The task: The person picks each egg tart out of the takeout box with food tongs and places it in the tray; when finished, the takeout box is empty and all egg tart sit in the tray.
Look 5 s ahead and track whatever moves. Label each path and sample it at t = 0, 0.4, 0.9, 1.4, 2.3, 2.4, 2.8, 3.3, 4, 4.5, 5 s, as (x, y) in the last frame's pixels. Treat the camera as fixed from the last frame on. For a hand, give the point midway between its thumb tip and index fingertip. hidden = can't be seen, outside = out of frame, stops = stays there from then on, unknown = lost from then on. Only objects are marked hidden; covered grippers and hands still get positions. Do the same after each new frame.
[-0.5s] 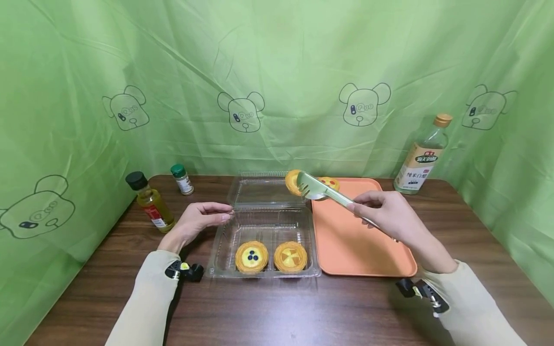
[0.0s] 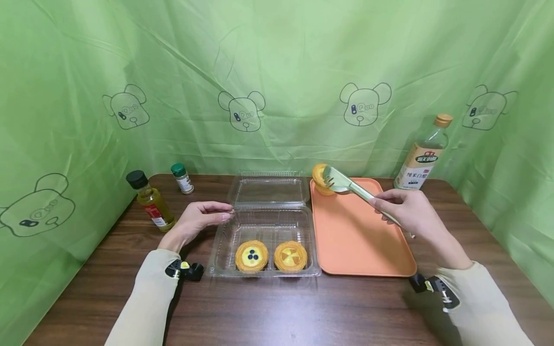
metal food tongs: (364, 194) (378, 194) (390, 195) (397, 198) (397, 201) (397, 200) (402, 198) (400, 192) (360, 198) (327, 213) (304, 225)
egg tart with yellow fruit pieces: (324, 176) (339, 174) (351, 175) (361, 179) (361, 185) stops
right hand: (372, 202) (387, 200) (397, 201) (406, 205) (405, 208) (405, 208) (410, 205) (408, 196) (375, 207) (342, 220) (318, 232)

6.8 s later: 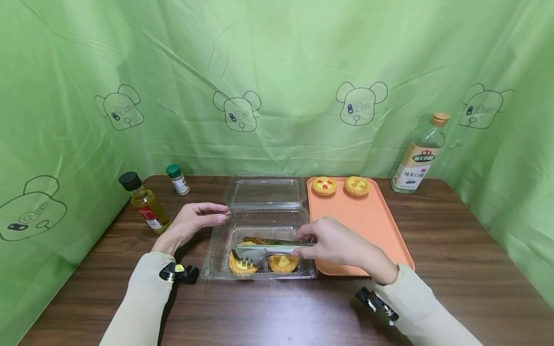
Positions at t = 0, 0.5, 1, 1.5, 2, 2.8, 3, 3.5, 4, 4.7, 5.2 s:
metal food tongs: (280, 248) (280, 245) (285, 236) (295, 221) (315, 207) (349, 197) (354, 195) (364, 200) (363, 206) stops
egg tart with blueberries: (246, 259) (245, 257) (247, 246) (256, 228) (274, 207) (308, 191) (314, 188) (326, 192) (327, 200) stops
right hand: (292, 250) (291, 249) (298, 240) (310, 228) (331, 216) (364, 208) (369, 204) (378, 206) (377, 214) stops

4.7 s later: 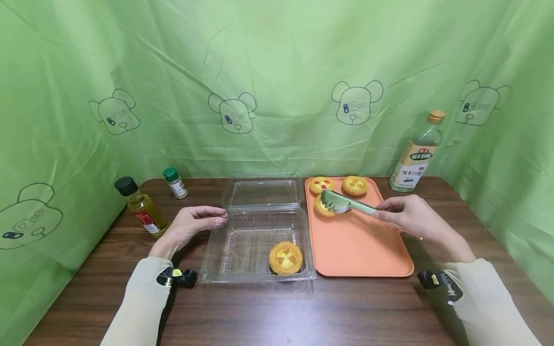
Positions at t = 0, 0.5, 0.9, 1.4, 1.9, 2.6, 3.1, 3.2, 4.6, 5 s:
metal food tongs: (363, 208) (363, 209) (370, 208) (368, 199) (357, 205) (331, 215) (320, 222) (320, 223) (305, 240) (304, 243)
egg tart with mango wedges: (286, 259) (286, 259) (286, 259) (286, 259) (286, 259) (286, 259) (286, 259) (286, 259) (277, 263) (276, 265)
right hand: (375, 215) (375, 216) (382, 214) (383, 206) (374, 212) (348, 220) (336, 222) (335, 223) (321, 241) (322, 245)

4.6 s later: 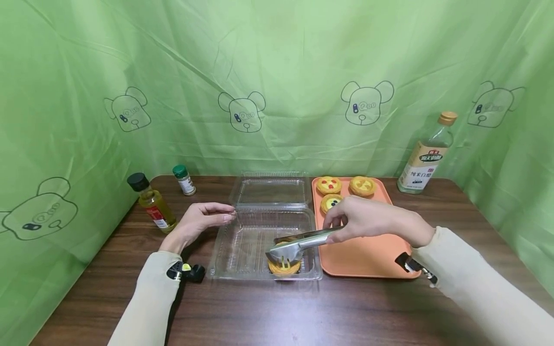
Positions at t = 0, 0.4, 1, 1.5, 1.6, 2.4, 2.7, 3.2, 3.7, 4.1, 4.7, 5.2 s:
metal food tongs: (313, 239) (312, 242) (316, 236) (317, 233) (318, 232) (343, 206) (357, 203) (389, 197) (406, 199) (414, 204) (414, 208) (412, 210)
egg tart with mango wedges: (284, 261) (283, 263) (283, 259) (283, 256) (283, 254) (302, 217) (315, 209) (343, 196) (361, 194) (368, 198) (370, 203) (369, 207)
right hand: (328, 241) (329, 245) (332, 241) (333, 239) (333, 237) (362, 214) (376, 210) (407, 205) (425, 207) (431, 212) (430, 216) (428, 218)

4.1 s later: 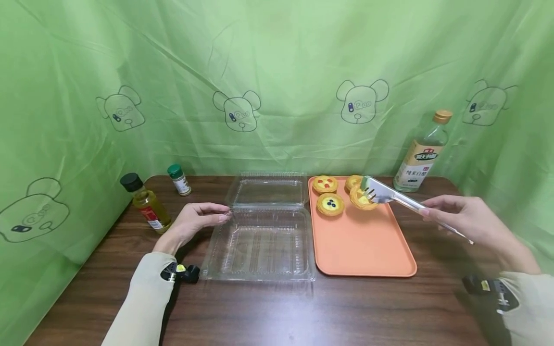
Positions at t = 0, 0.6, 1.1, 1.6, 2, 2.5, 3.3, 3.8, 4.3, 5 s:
metal food tongs: (409, 203) (410, 207) (407, 209) (407, 210) (407, 211) (407, 211) (413, 210) (419, 206) (422, 201) (430, 203)
right hand: (426, 210) (425, 215) (423, 217) (422, 218) (422, 218) (422, 219) (428, 216) (435, 212) (437, 208) (448, 216)

